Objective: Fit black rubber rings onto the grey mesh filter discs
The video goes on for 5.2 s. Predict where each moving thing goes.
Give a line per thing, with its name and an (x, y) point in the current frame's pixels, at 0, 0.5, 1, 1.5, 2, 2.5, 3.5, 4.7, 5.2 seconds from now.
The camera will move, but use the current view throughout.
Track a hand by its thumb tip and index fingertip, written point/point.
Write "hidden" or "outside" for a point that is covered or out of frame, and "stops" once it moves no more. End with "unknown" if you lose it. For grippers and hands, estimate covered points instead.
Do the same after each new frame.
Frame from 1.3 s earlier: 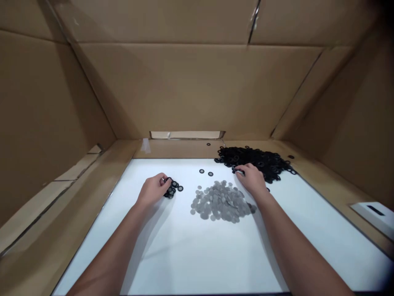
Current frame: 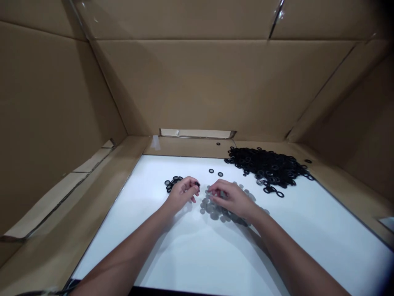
black rubber ring: (197, 185) (198, 185) (206, 190) stops
grey mesh filter disc: hidden (208, 204) (207, 192) (207, 191) (209, 192) (209, 192) hidden hidden hidden
left hand: (200, 187)/(200, 187) (198, 184)/(200, 189) (207, 191)/(205, 191) stops
right hand: (211, 198)/(208, 194) (212, 203)/(210, 207) (210, 190)/(210, 192) (208, 191)/(209, 191) (209, 191)/(212, 194) stops

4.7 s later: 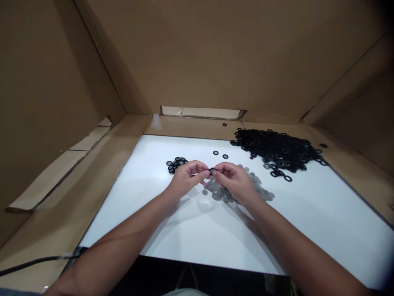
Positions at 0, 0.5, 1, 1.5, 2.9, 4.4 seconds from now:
black rubber ring: (212, 171) (213, 171) (213, 173) (214, 177) (214, 180) (213, 177)
left hand: (210, 172)/(208, 172) (211, 174)/(209, 173) (209, 175)/(207, 176) (209, 179)/(209, 179) (210, 185)/(209, 189) (209, 181)/(206, 180)
right hand: (210, 171)/(214, 174) (211, 172)/(215, 175) (211, 177)/(219, 180) (214, 180)/(220, 183) (212, 183)/(219, 186) (210, 180)/(216, 183)

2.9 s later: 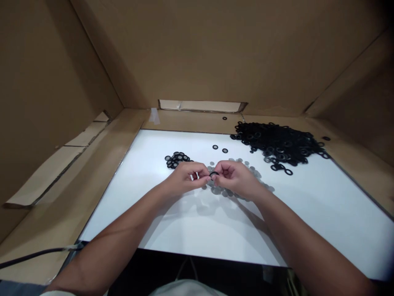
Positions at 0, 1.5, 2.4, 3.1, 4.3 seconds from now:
left hand: (209, 179)/(208, 183) (208, 175)/(205, 174) (209, 174)/(206, 173) (211, 173)/(211, 175) (209, 173)/(206, 175)
right hand: (211, 178)/(219, 180) (209, 174)/(215, 178) (210, 171)/(212, 174) (208, 178)/(209, 171) (206, 177)/(206, 167)

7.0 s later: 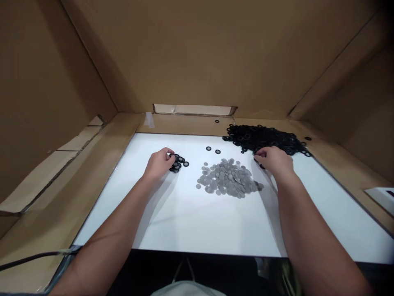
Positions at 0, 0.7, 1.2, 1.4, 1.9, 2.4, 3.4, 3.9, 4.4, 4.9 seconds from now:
black rubber ring: (257, 159) (202, 168) (197, 162) (196, 161) (200, 166) (203, 168) (206, 169) stops
grey mesh filter disc: hidden hidden (198, 187) (198, 187) (205, 166) (204, 168) (206, 170) (207, 170) (207, 173) hidden
left hand: (174, 157)/(174, 156) (202, 172)/(201, 172) (196, 164)/(193, 168) (196, 164)/(193, 169) (199, 169)/(197, 173) (203, 171)/(203, 176) (205, 173)/(203, 174) (204, 172)/(203, 174) (205, 175)/(203, 176) (204, 172)/(203, 172)
right hand: (256, 157)/(256, 156) (204, 169)/(206, 171) (201, 189)/(198, 188) (201, 188)/(200, 190) (204, 171)/(206, 171) (204, 168)/(206, 168) (206, 170)/(210, 174) (206, 171)/(210, 174) (206, 173)/(210, 177) (203, 172)/(209, 175)

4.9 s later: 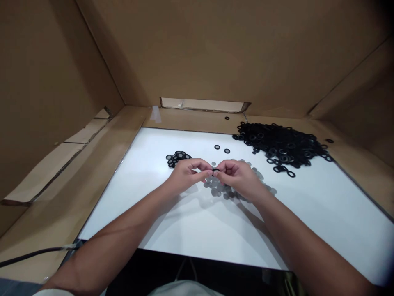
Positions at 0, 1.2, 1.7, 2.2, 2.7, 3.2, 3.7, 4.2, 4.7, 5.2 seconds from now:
right hand: (213, 173)/(218, 177) (215, 175)/(219, 178) (214, 174)/(217, 176) (216, 168)/(216, 169) (214, 172)/(217, 175) (216, 176)/(218, 178) (213, 170)/(218, 174) (215, 177)/(222, 180) (214, 172)/(216, 175) (216, 176)/(219, 179)

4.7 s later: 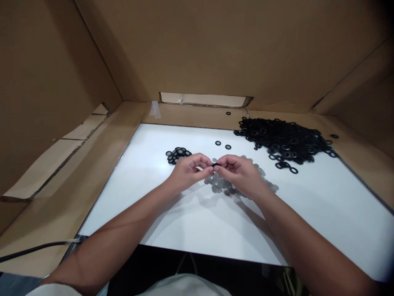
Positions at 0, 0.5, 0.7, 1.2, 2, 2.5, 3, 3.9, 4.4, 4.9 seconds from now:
right hand: (214, 168)/(217, 171) (217, 172)/(219, 175) (215, 168)/(216, 171) (212, 169)/(211, 165) (210, 174)/(215, 166) (212, 172)/(210, 166) (211, 173)/(210, 166) (211, 172)/(212, 165) (209, 174)/(207, 164) (209, 173)/(212, 165)

